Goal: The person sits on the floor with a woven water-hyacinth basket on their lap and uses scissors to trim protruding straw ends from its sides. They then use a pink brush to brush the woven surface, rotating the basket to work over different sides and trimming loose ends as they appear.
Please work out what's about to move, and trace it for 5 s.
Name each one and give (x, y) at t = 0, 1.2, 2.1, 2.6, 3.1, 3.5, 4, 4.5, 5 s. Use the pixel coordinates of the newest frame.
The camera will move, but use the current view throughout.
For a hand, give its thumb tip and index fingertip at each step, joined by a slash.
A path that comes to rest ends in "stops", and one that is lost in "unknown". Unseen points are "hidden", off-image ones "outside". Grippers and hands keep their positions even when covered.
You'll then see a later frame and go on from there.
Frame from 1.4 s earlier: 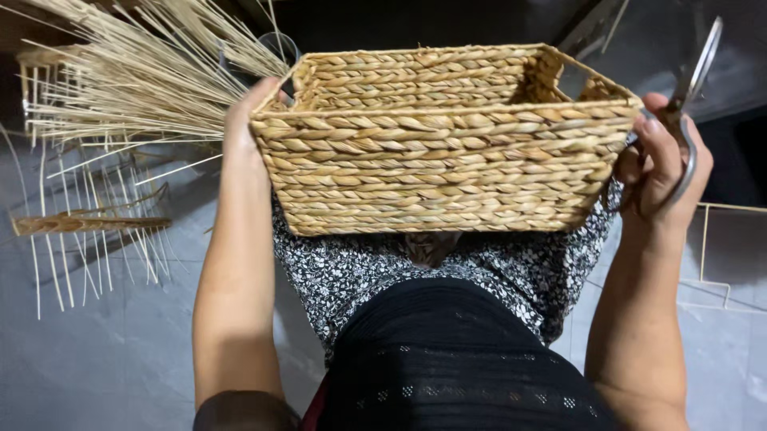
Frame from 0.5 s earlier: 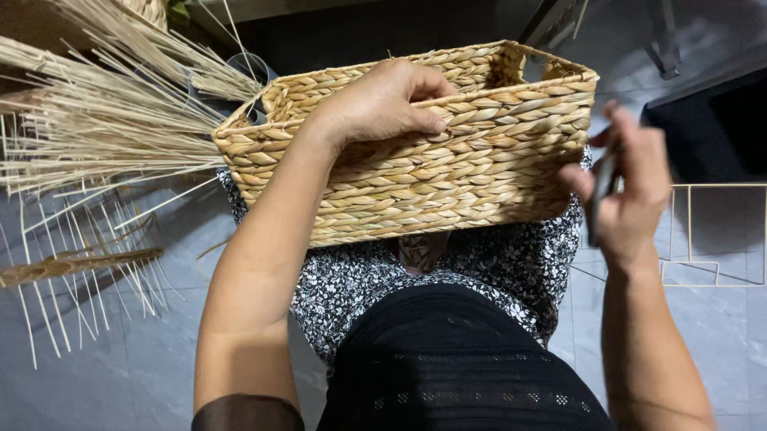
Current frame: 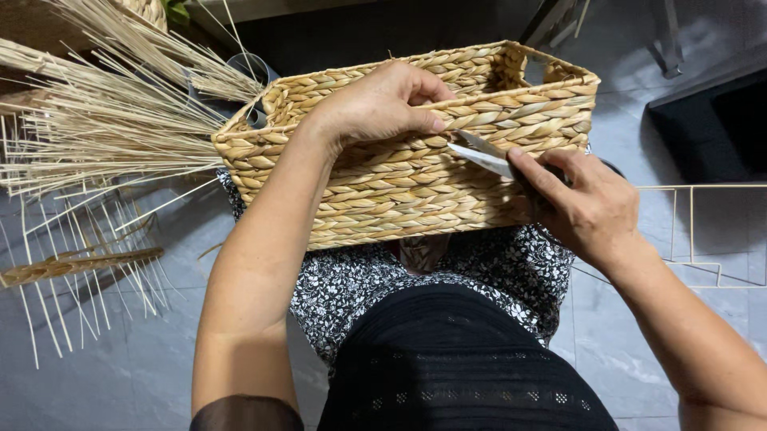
woven water-hyacinth basket: (410, 153) (408, 152) (409, 150) (409, 147) (409, 149) (409, 149) (410, 149) (411, 144) (402, 111)
metal scissors: (518, 170) (628, 134) (511, 195) (502, 188) (497, 184) (497, 187) (650, 129) (593, 39) outside
left hand: (445, 129)/(454, 112) (441, 99)/(456, 84) (417, 163)/(412, 159) (421, 163)/(415, 160) (425, 158)/(416, 158) (424, 149)/(412, 153) (197, 90)/(168, 59) (257, 134)/(268, 139) (258, 131)/(269, 121)
right hand: (525, 191)/(514, 152) (575, 165)/(624, 105) (510, 219)/(503, 181) (514, 208)/(494, 173) (513, 206)/(488, 171) (510, 211)/(487, 174) (603, 169)/(647, 127) (581, 56)/(596, 15) outside

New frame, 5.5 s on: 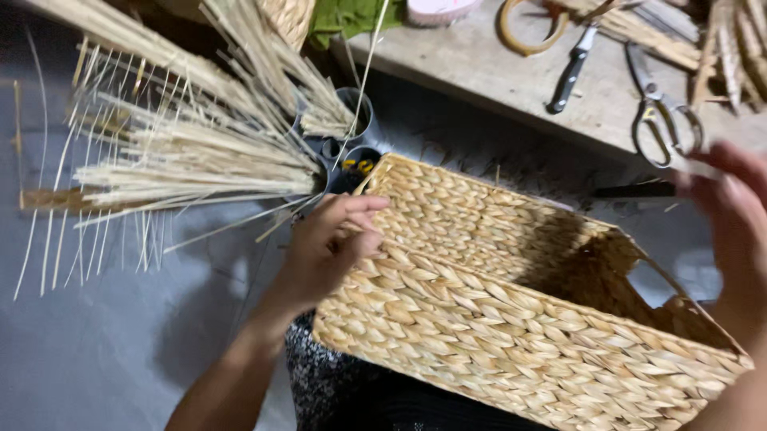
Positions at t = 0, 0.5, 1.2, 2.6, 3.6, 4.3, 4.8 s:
woven water-hyacinth basket: (515, 305) (492, 301) (502, 296) (493, 359) (486, 352) (486, 348) (505, 355)
pink oval brush: (441, 8) outside (501, 53) (450, 322) outside (531, 383) (421, 344)
left hand: (372, 227)/(378, 211) (446, 22)/outside (471, 72)/(477, 51) (349, 205)/(373, 217) (349, 193)/(373, 208) (342, 190)/(367, 206) (355, 193)/(382, 205)
right hand: (715, 190)/(713, 160) (668, 324)/(663, 277) (717, 269)/(733, 232) (439, 341)/(480, 301) (640, 414)/outside (496, 398)/(571, 392) (414, 369)/(443, 345)

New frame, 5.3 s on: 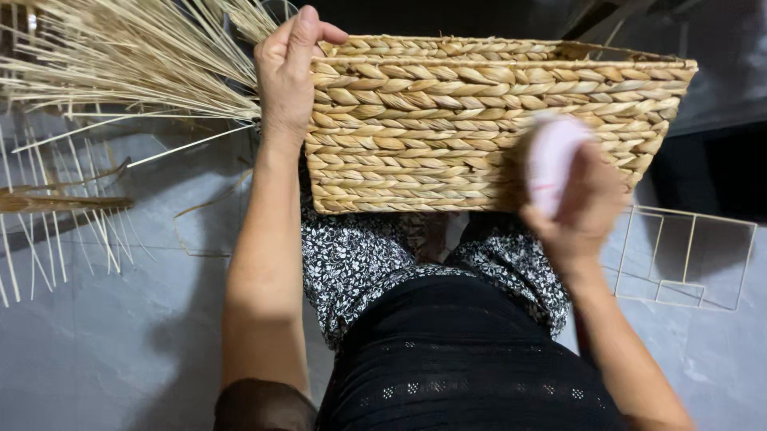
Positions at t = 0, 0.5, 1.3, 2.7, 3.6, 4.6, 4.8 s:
woven water-hyacinth basket: (485, 126) (484, 128) (462, 130) (482, 123) (485, 122) (473, 124) (473, 129)
pink oval brush: (554, 164) (372, 194) (488, 179) (591, 133) (530, 163) (507, 183) (625, 185)
left hand: (306, 15)/(338, 44) (300, 11)/(331, 42) (283, 14)/(315, 41) (295, 21)/(333, 42) (292, 22)/(328, 46) (284, 16)/(317, 40) (285, 24)/(318, 46)
right hand: (518, 198)/(591, 146) (384, 237)/(379, 184) (465, 215)/(523, 166) (542, 163)/(631, 115) (506, 197)/(565, 146) (492, 214)/(539, 169) (574, 203)/(659, 176)

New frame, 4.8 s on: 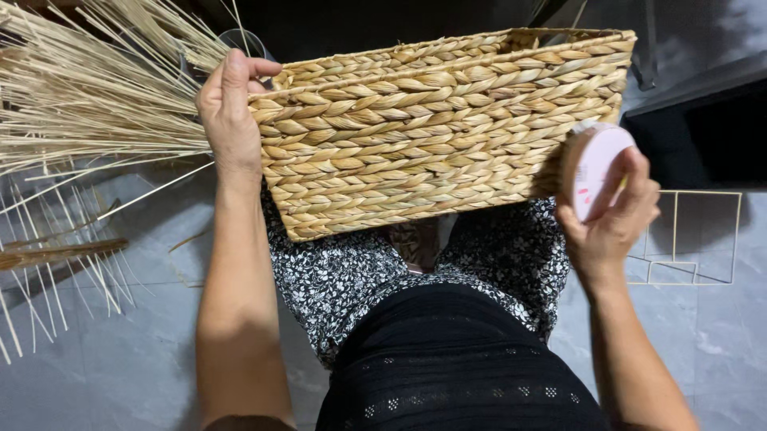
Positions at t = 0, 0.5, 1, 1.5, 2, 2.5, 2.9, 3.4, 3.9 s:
woven water-hyacinth basket: (437, 134) (423, 130) (416, 128) (420, 127) (445, 127) (443, 123) (442, 123) (434, 126) (424, 126)
pink oval brush: (597, 170) (379, 181) (564, 116) (550, 81) (397, 124) (532, 100) (306, 148) (568, 81) (387, 126)
right hand: (550, 194)/(628, 157) (389, 229)/(392, 165) (514, 148)/(603, 95) (518, 131)/(597, 50) (392, 166)/(419, 101) (491, 137)/(560, 83) (332, 197)/(318, 127) (526, 122)/(605, 56) (381, 169)/(418, 101)

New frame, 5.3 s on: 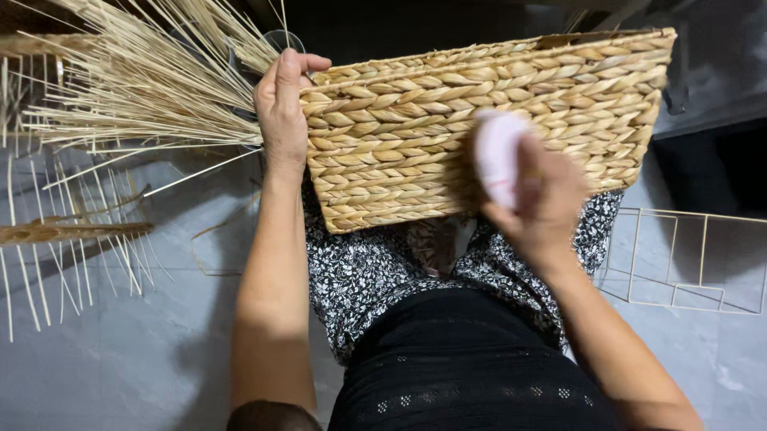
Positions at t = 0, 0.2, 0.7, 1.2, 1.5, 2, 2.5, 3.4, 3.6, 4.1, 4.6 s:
woven water-hyacinth basket: (479, 129) (483, 131) (480, 124) (482, 125) (468, 121) (472, 120) (466, 120) (454, 126) (472, 133) (462, 152) (586, 242)
pink oval brush: (503, 159) (615, 149) (360, 214) (639, 160) (502, 178) (371, 215) (596, 165) (651, 154) (643, 171) (642, 202) outside
left hand: (288, 56)/(323, 68) (288, 51)/(323, 64) (281, 50)/(316, 65) (284, 46)/(319, 61) (276, 46)/(310, 60) (276, 49)/(309, 64) (275, 48)/(306, 62) (304, 46)/(314, 49) (444, 51)/(444, 24) (660, 82)/(621, 89) (645, 124)/(629, 125)
right hand: (484, 197)/(537, 141) (562, 181)/(639, 140) (373, 259)/(359, 201) (580, 186)/(673, 146) (482, 213)/(533, 167) (387, 257)/(372, 207) (553, 195)/(634, 155) (612, 177)/(691, 140) (612, 192)/(680, 157) (656, 218)/(667, 184) outside/(758, 180)

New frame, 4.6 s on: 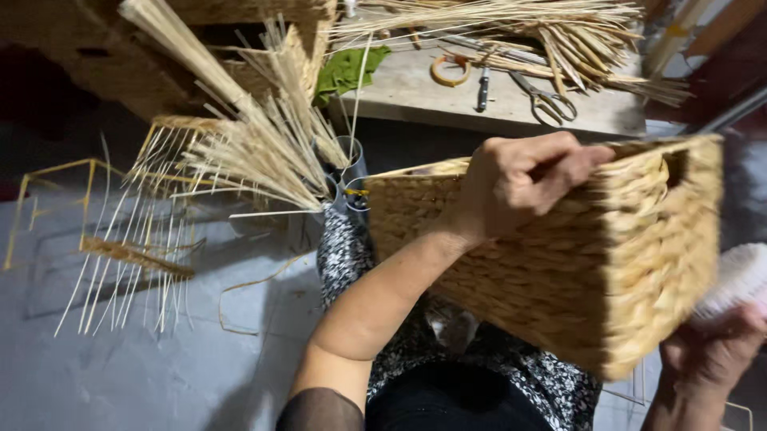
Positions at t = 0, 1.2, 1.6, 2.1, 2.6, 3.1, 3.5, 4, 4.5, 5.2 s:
woven water-hyacinth basket: (557, 245) (522, 264) (448, 198) (408, 215) (450, 251) (435, 275) (392, 301) (350, 260) (420, 255) (518, 273)
pink oval brush: (733, 281) (686, 322) (579, 222) hidden hidden hidden hidden hidden hidden (593, 363)
left hand: (584, 165)/(580, 173) (410, 188)/(401, 210) (309, 164)/(314, 194) (254, 240)/(270, 248) (294, 233)/(304, 243) (270, 254)/(282, 282) (210, 252)/(223, 264) (216, 213)/(229, 233) (317, 187)/(315, 215) (437, 196)/(429, 215)
right hand: (746, 310)/(724, 264) (674, 355)/(658, 346) (568, 218)/(559, 229) (507, 208)/(504, 205) (483, 207)/(478, 189) (481, 220)/(475, 201) (452, 269)/(446, 248) (418, 291)/(414, 269) (456, 272)/(458, 251) (565, 357)/(572, 339)

